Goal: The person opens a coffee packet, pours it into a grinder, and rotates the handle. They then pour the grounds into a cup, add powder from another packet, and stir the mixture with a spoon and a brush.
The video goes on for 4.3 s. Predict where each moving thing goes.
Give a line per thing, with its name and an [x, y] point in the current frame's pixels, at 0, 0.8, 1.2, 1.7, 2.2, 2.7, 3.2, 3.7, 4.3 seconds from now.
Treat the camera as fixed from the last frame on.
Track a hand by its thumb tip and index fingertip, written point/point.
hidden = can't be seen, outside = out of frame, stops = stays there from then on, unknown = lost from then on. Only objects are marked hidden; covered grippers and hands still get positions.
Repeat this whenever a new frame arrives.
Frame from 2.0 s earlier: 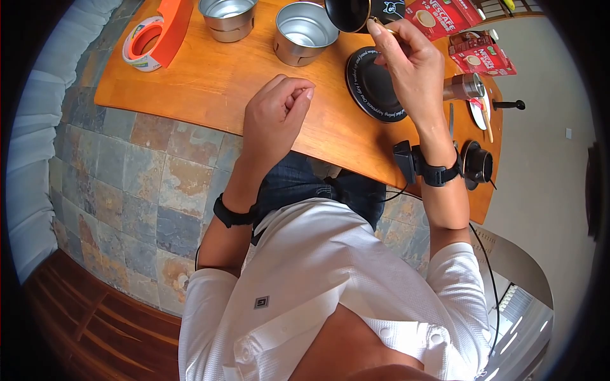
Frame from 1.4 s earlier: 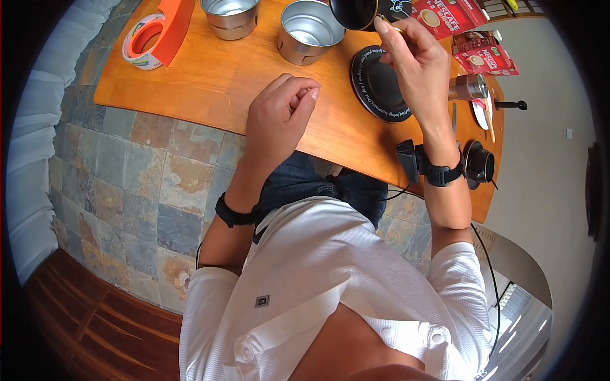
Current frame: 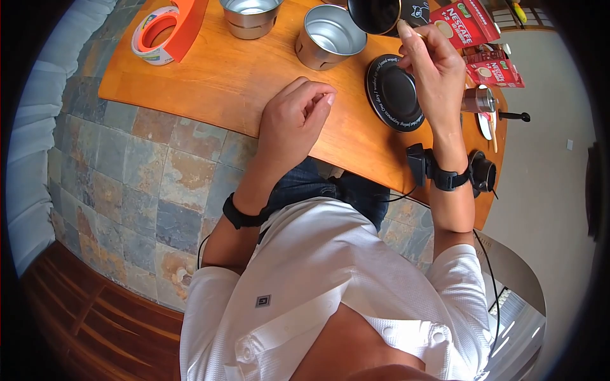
black patterned cup with gold handle: [375, 12] outside outside outside stops
right hand: [405, 31]/[399, 36] outside outside outside outside stops

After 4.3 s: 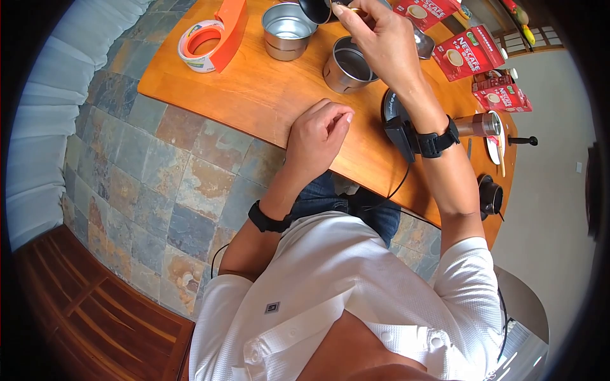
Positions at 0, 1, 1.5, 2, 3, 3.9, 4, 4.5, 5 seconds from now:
black patterned cup with gold handle: [318, 10] [319, 9] [319, 9] outside [436, 120] [426, 114] stops
right hand: [342, 6]/[353, 17] [343, 8]/[354, 17] [343, 8]/[354, 17] [354, 10]/[354, 18] [462, 144]/[452, 155] [451, 139]/[438, 144] [450, 140]/[434, 144] [471, 156]/[459, 155] [512, 233]/[512, 230]

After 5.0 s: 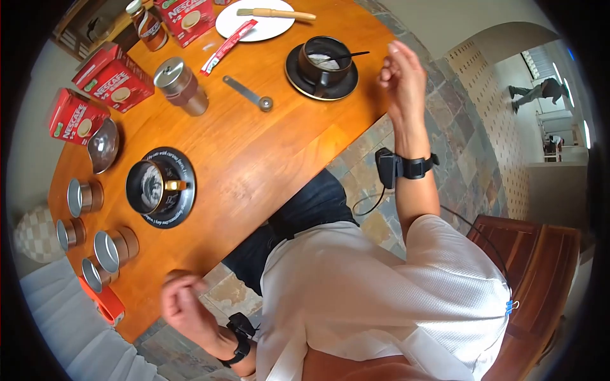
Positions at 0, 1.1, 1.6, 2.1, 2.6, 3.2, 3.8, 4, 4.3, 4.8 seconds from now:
plain black cup: [325, 62] [325, 62] [324, 58] [189, 103] [118, 267] [130, 262] [142, 262] [153, 262] [154, 263] [69, 300]
gold spoon with black handle: [341, 57] [359, 49] [364, 42] [257, 80] [142, 162] [152, 181] stops
left hand: [190, 284]/[190, 274] [331, 77]/[331, 89] [323, 64]/[322, 80] [150, 170]/[173, 166] [127, 311]/[139, 310] [136, 301]/[148, 302] [154, 294]/[167, 296] [164, 292]/[177, 293] [168, 294]/[179, 292] [79, 332]/[89, 329]
right hand: [391, 47]/[390, 43] [378, 40]/[367, 40] [400, 35]/[383, 31] outside [152, 122]/[147, 130] [150, 165]/[148, 167] [174, 257]/[180, 253] [181, 264]/[186, 262] [183, 263]/[188, 261] [193, 257]/[193, 255]

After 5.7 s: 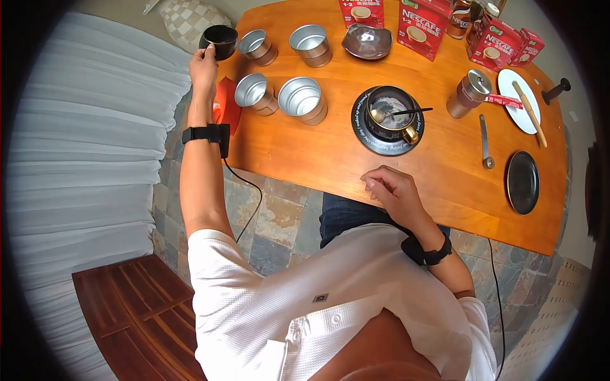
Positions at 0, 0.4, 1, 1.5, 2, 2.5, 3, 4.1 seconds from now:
left hand: [212, 44]/[216, 53] [216, 43]/[213, 49] [223, 40]/[214, 43] stops

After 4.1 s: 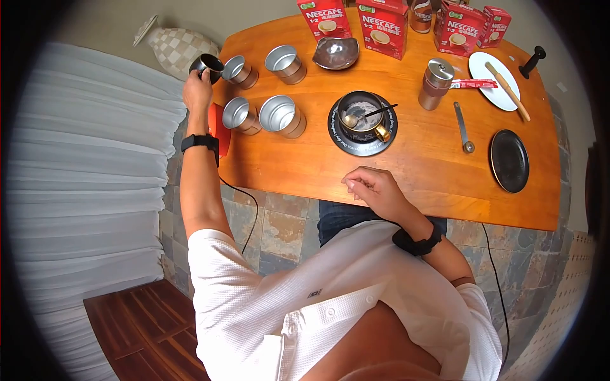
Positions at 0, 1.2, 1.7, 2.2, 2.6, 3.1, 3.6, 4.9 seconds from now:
plain black cup: [208, 68] [251, 54] [253, 53] [254, 53] [254, 53] [254, 53] [255, 52] hidden
left hand: [208, 68]/[201, 73] [248, 56]/[238, 60] [252, 57]/[241, 60] stops

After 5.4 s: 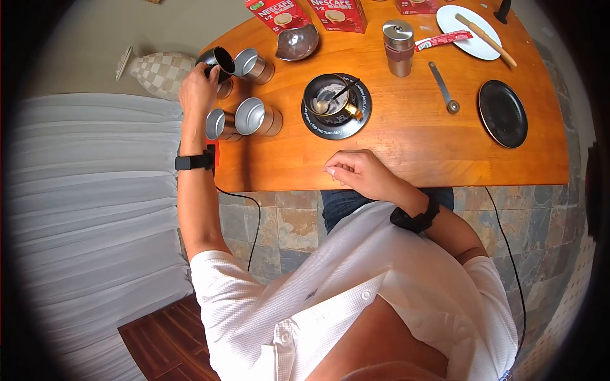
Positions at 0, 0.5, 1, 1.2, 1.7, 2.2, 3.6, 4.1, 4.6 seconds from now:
plain black cup: [216, 63] [216, 64] [214, 66] [209, 73] [273, 46] [516, 114] stops
left hand: [218, 67]/[209, 68] [217, 67]/[209, 67] [213, 69]/[206, 71] [200, 74]/[199, 80] [222, 73]/[235, 81] [499, 98]/[496, 107] [499, 102]/[497, 120] [494, 95]/[495, 111] [496, 99]/[495, 113]
right hand: [330, 171]/[330, 172] [329, 171]/[329, 172] [330, 169]/[329, 169] [330, 169]/[329, 169] [368, 200]/[361, 195] [425, 193]/[425, 190] stops

